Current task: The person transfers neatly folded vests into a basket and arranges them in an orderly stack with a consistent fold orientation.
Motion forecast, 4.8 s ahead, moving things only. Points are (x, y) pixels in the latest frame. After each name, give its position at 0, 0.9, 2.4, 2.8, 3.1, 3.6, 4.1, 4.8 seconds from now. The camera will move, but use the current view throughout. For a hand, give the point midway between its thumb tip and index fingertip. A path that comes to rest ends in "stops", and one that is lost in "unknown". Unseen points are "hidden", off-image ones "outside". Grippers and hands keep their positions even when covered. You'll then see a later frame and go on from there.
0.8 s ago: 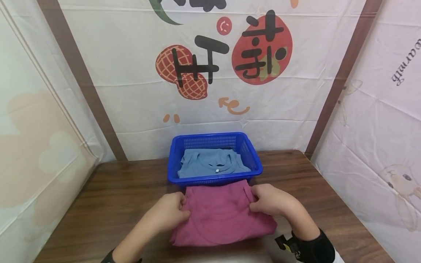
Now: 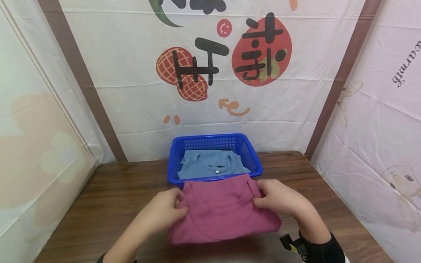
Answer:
folded pink vest: (222, 210) (222, 197) (219, 182) (218, 173) (219, 168) (218, 160) (217, 156) (217, 152)
left hand: (177, 204) (175, 190) (174, 176) (176, 169) (177, 163) (178, 155) (178, 149) (179, 145)
right hand: (247, 199) (248, 187) (243, 175) (241, 167) (242, 163) (240, 154) (239, 150) (236, 147)

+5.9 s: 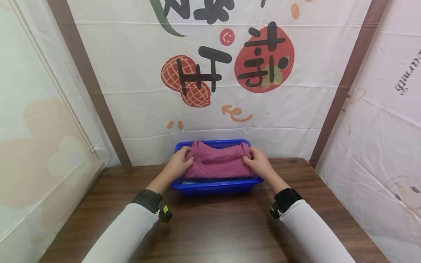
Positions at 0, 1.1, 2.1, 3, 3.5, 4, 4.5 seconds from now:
right hand: (236, 156) (234, 157) (233, 160) (232, 163) (232, 163) (231, 165) (231, 168)

